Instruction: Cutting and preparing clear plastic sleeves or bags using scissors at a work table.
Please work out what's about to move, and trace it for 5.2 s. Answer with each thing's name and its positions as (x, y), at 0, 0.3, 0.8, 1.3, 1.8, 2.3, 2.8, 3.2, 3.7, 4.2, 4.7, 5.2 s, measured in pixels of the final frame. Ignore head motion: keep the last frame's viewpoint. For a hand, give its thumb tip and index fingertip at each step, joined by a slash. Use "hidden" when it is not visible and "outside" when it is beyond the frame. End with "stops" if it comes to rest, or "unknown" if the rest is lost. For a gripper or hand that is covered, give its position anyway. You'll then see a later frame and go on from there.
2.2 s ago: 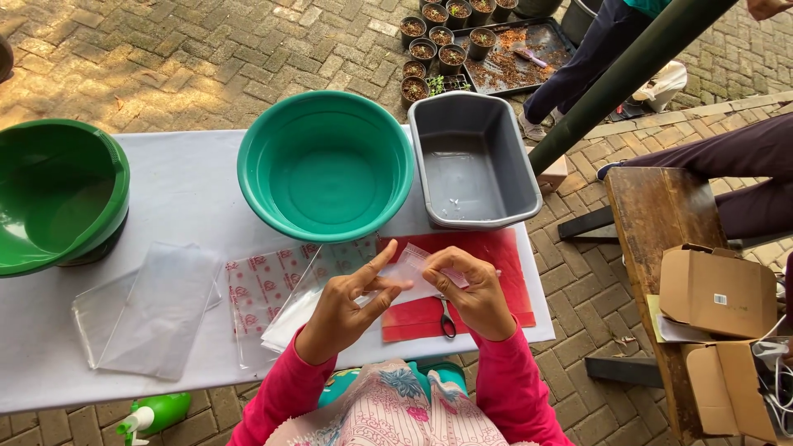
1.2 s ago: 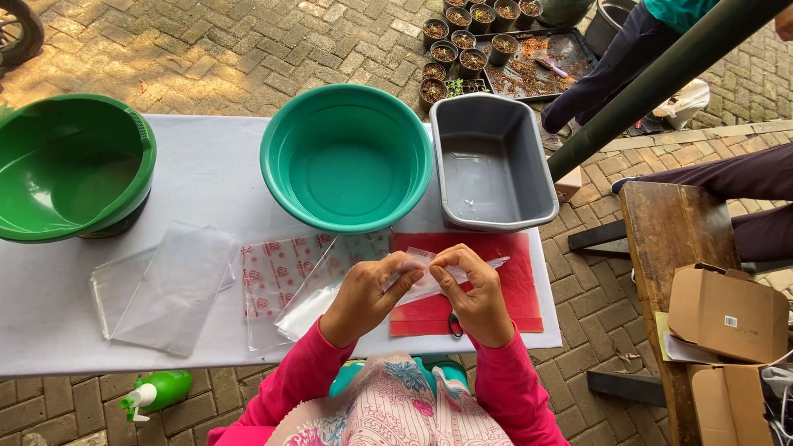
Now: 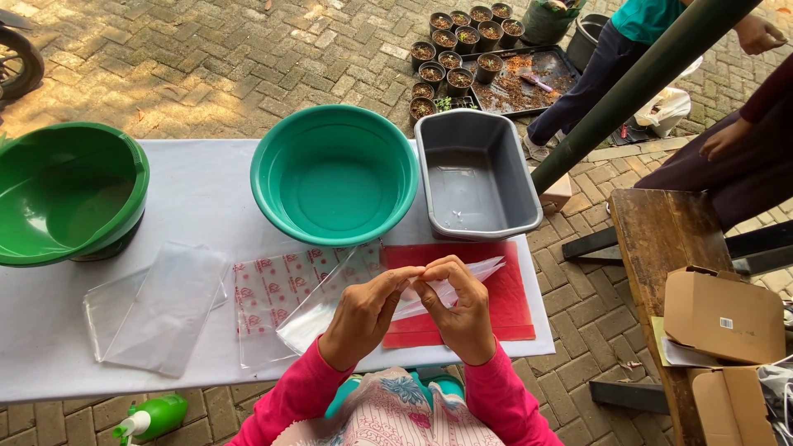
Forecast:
large clear plastic bag: (409, 295) (418, 299) (425, 299) (424, 289) (416, 288) (413, 286) (410, 293) (409, 295) (411, 292) (412, 290) (408, 288) (397, 264)
left hand: (405, 287)/(416, 265) (390, 292)/(405, 275) (399, 290)/(418, 271) (393, 246)/(406, 235) (377, 251)/(377, 239) (377, 250)/(381, 240) (394, 260)/(397, 254) (400, 262)/(400, 254) (406, 263)/(394, 223) (406, 262)/(408, 252) (398, 256)/(398, 246) (317, 225)/(323, 219)
right hand: (416, 284)/(424, 279) (543, 218)/(588, 173) (480, 267)/(481, 222) (447, 262)/(445, 256) (453, 252)/(449, 255) (450, 253)/(447, 256) (431, 267)/(429, 251) (423, 258)/(425, 258) (424, 257)/(430, 258) (427, 257)/(431, 259) (424, 251)/(422, 231) (482, 257)/(482, 237)

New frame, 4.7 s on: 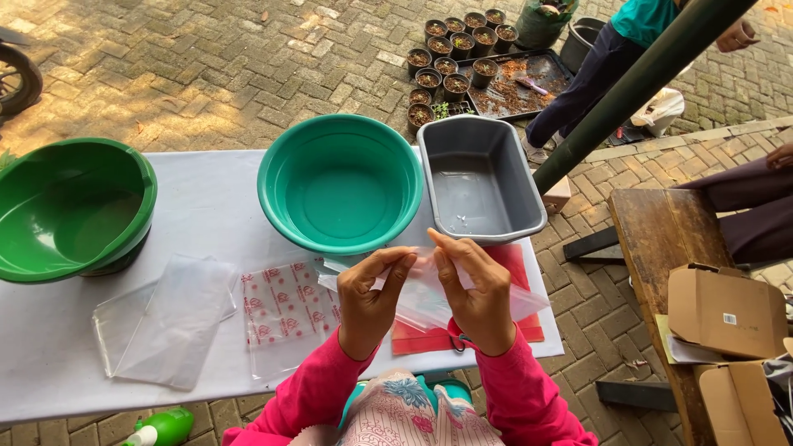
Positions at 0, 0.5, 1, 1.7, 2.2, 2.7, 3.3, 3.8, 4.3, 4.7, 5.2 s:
large clear plastic bag: (423, 292) (410, 269) (426, 267) (486, 298) (494, 300) (494, 294) (491, 295) (491, 298) (489, 299) (482, 296) (480, 293)
left hand: (411, 260)/(410, 251) (330, 232)/(335, 226) (319, 237)/(324, 232) (486, 252)/(478, 254) (495, 259)/(487, 259) (501, 261)/(498, 224) (501, 258)/(499, 238) (499, 254)/(499, 248) (495, 248)/(496, 241) (485, 251)/(483, 245) (485, 255)/(472, 230)
right hand: (438, 255)/(435, 235) (495, 259)/(494, 239) (523, 236)/(517, 237) (519, 242)/(522, 224) (532, 244)/(528, 246) (528, 239)/(525, 243) (527, 235)/(523, 238) (520, 239)/(518, 240) (512, 240)/(513, 235) (502, 243)/(500, 234) (504, 247)/(503, 233)

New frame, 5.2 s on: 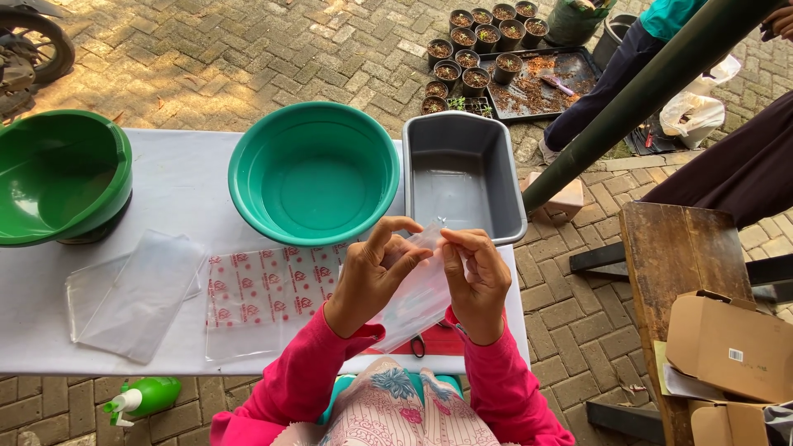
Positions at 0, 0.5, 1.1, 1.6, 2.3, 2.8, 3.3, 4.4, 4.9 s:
large clear plastic bag: (415, 292) (413, 295) (413, 296) (413, 292) (410, 293) (410, 292) (406, 294) (525, 266) (636, 351)
folded clear plastic bags: hidden hidden hidden hidden hidden hidden (353, 270) (390, 289) (410, 287)
left hand: (425, 255)/(415, 228) (428, 261)/(426, 231) (423, 255)/(423, 247) (420, 249)/(419, 247) (415, 248)/(415, 242) (402, 259)/(411, 239) (332, 259)/(342, 251) (370, 304)/(375, 296) (372, 325)/(359, 284)
right hand: (446, 248)/(446, 233) (443, 248)/(444, 232) (441, 248)/(444, 252) (441, 250)/(440, 248) (432, 259)/(444, 248) (438, 258)/(444, 261) (481, 242)/(479, 245) (678, 235)/(674, 230) (748, 243)/(733, 238)

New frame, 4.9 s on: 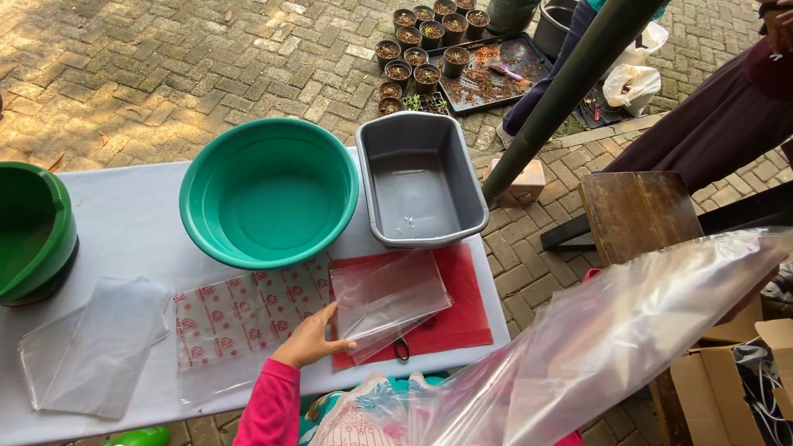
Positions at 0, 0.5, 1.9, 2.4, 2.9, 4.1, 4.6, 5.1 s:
black-handled scissors: (399, 341) (399, 341) (399, 341) (399, 341) (399, 341) (399, 341) (413, 350) (445, 380)
large clear plastic bag: (607, 347) (594, 310) (408, 319) (407, 317) (410, 328) (337, 290) (341, 290) (336, 294)
folded clear plastic bags: (388, 301) (387, 296) hidden (393, 331) stops
left hand: (354, 346)/(336, 305) (381, 357)/(387, 326) (411, 277)/(416, 279) (422, 276)/(422, 270) (425, 266)/(428, 264) (298, 232)/(299, 231) (319, 232)/(323, 230) (335, 228)/(340, 229)
right hand: (696, 227)/(683, 224) (697, 216)/(690, 216) (435, 263)/(440, 264) (445, 262)/(445, 266) (444, 270)/(439, 268) (412, 357)/(429, 336) (426, 362)/(432, 346) (463, 387)/(470, 390)

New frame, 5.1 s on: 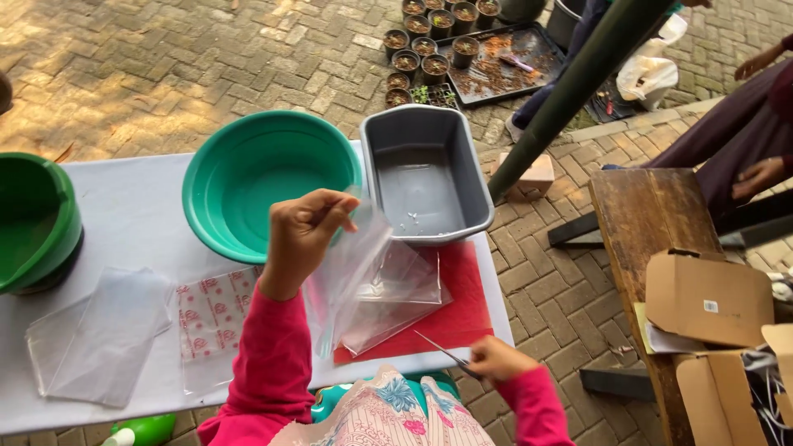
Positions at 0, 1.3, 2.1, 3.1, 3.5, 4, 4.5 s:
black-handled scissors: (452, 356) (516, 212) (514, 191) (482, 196) (470, 203) (487, 176) (438, 231)
large clear plastic bag: (347, 266) (402, 272) (402, 266) (392, 263) (389, 262) (407, 272) (390, 300)
left hand: (347, 201)/(353, 202) (449, 213)/(449, 218) (446, 208)/(449, 212) (438, 201)/(439, 206) (431, 207)/(431, 210) (436, 221)/(436, 224) (423, 243)/(424, 246)
right hand: (467, 370)/(475, 373) (482, 264)/(484, 248) (478, 255)/(491, 243) (463, 243)/(475, 241) (454, 239)/(470, 246) (450, 217)/(444, 220) (435, 250)/(433, 258)

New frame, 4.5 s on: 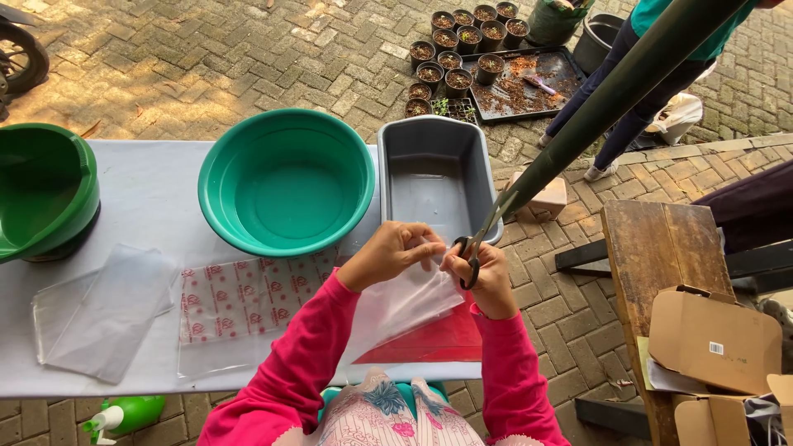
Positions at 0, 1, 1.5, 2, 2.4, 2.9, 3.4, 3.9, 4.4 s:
black-handled scissors: (482, 234) (530, 284) (522, 290) (493, 293) (468, 299) (460, 287) (475, 277) stops
large clear plastic bag: (403, 301) (381, 286) (384, 286) (352, 298) (350, 301) (354, 300) (358, 292) (367, 294) (370, 296)
left hand: (440, 248)/(440, 251) (342, 247)/(361, 245) (346, 251)/(362, 252) (394, 307)/(399, 309) (400, 321)/(403, 325) (406, 307)/(406, 311) (411, 293)/(408, 292) (419, 293)/(410, 295) (419, 292)/(408, 295)
right hand: (451, 256)/(448, 263) (488, 286)/(483, 291) (482, 291)/(474, 292) (447, 297)/(450, 274) (428, 309)/(428, 304) (427, 300)/(426, 297) (443, 286)/(441, 288) stops

